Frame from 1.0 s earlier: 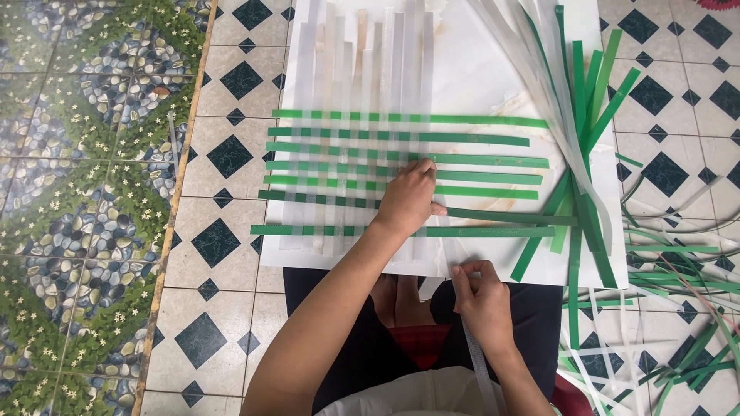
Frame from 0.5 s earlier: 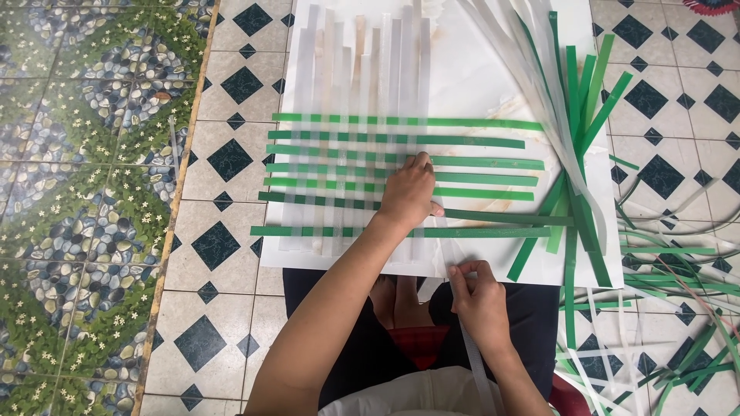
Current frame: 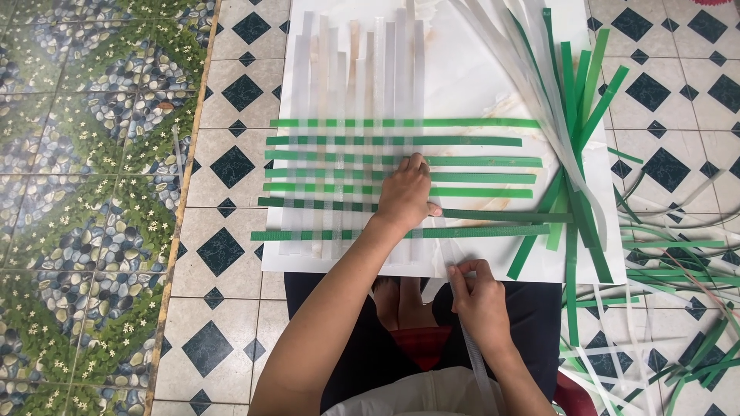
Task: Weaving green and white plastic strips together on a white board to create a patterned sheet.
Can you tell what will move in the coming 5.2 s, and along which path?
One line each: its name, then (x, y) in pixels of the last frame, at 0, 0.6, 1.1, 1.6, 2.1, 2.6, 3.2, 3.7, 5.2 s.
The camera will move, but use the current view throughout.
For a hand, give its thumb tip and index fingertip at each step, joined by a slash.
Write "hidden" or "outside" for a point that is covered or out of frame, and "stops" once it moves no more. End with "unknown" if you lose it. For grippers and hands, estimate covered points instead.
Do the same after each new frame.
translucent white plastic strip: (457, 289) (457, 289) (458, 289) (459, 287) (465, 289) (455, 292) (450, 292) (456, 291) (466, 277)
left hand: (441, 214)/(423, 172) (442, 214)/(422, 175) (442, 212)/(422, 175) (439, 205)/(423, 175) (441, 197)/(432, 175) (452, 203)/(432, 171) (452, 205)/(437, 172) (452, 204)/(439, 167) (433, 168)/(430, 158)
right hand: (451, 271)/(459, 277) (452, 272)/(461, 277) (451, 270)/(461, 275) (449, 279)/(461, 268) (464, 313)/(467, 275) (452, 308)/(454, 265) (446, 311)/(446, 314) (446, 298)/(451, 264) (435, 206)/(443, 172)

